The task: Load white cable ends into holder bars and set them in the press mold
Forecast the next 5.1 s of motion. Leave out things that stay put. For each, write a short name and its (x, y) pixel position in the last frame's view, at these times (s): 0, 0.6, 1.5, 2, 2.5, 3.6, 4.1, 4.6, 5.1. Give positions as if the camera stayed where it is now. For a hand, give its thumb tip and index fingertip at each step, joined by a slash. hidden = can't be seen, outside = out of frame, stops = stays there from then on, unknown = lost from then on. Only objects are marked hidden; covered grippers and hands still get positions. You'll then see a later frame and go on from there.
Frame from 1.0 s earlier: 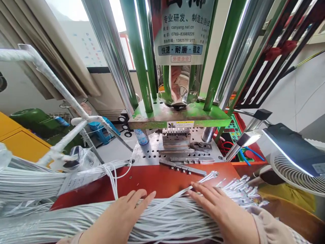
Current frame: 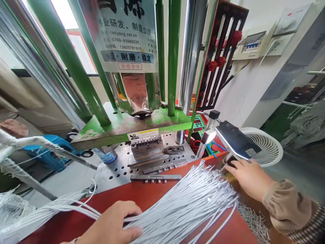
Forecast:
metal holder bar: (155, 178) (155, 178) (155, 178) (147, 178) (167, 178) (162, 172) (160, 175) stops
small bunch of white cables: hidden (166, 189) (176, 201) (150, 186) (158, 189) (156, 194) (155, 195) (156, 198) (156, 200)
large bundle of loose white cables: (178, 207) (182, 210) (167, 210) stops
left hand: (140, 232)/(142, 221) (159, 196)/(155, 201) (179, 206)/(183, 215) (159, 178)/(165, 185) (165, 183)/(165, 195) (163, 181)/(165, 193) (162, 181)/(161, 202) (157, 179)/(159, 191) (157, 179)/(159, 192)
right hand: (238, 176)/(222, 169) (213, 171)/(203, 164) (174, 174)/(162, 182) (156, 180)/(157, 179) (168, 174)/(162, 171) (164, 184)/(160, 167) (164, 189)/(159, 171) (161, 188)/(157, 171) (161, 191)/(157, 172)

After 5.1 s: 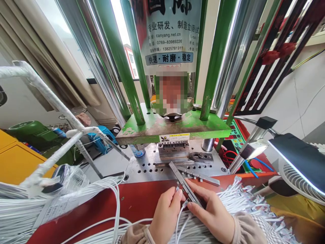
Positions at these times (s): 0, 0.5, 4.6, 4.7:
small bunch of white cables: (180, 210) (179, 212) (178, 179) (178, 179)
left hand: (183, 187)/(183, 201) (176, 180)/(179, 193) unknown
right hand: (187, 202)/(183, 179) (188, 200)/(182, 179) (221, 220)/(210, 201) (211, 190)/(206, 178)

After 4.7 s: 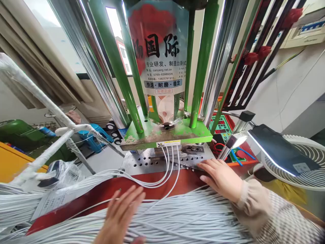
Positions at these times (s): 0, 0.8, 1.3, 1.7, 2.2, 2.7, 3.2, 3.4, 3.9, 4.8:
metal holder bar: (189, 167) (189, 167) (189, 167) (189, 167) (189, 167) (189, 167) (195, 177) (195, 173) (194, 173) (192, 175)
small bunch of white cables: hidden hidden (185, 188) (185, 189) (217, 201) (190, 199) (185, 182) (184, 184) (185, 185) (181, 188)
large bundle of loose white cables: (178, 218) (195, 221) (200, 214) (196, 205) stops
left hand: (144, 232)/(145, 197) (176, 208)/(181, 209) (178, 191)/(176, 197) (179, 193)/(175, 210) (221, 214)/(221, 230) (205, 186)/(204, 194) (191, 178)/(189, 187) (190, 179)/(189, 190) (190, 181)/(189, 192) (190, 178)/(190, 189)
right hand: (202, 178)/(197, 168) (210, 202)/(201, 185) (223, 187)/(217, 177) (189, 208)/(180, 218) (221, 177)/(207, 178) (195, 173)/(183, 172) (193, 168)/(188, 181) (197, 169)/(188, 165) (196, 171)/(189, 164) (191, 186)/(187, 166)

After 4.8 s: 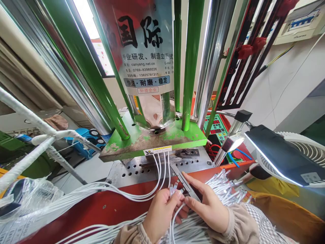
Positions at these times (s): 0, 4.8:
left hand: (183, 188)/(184, 200) outside

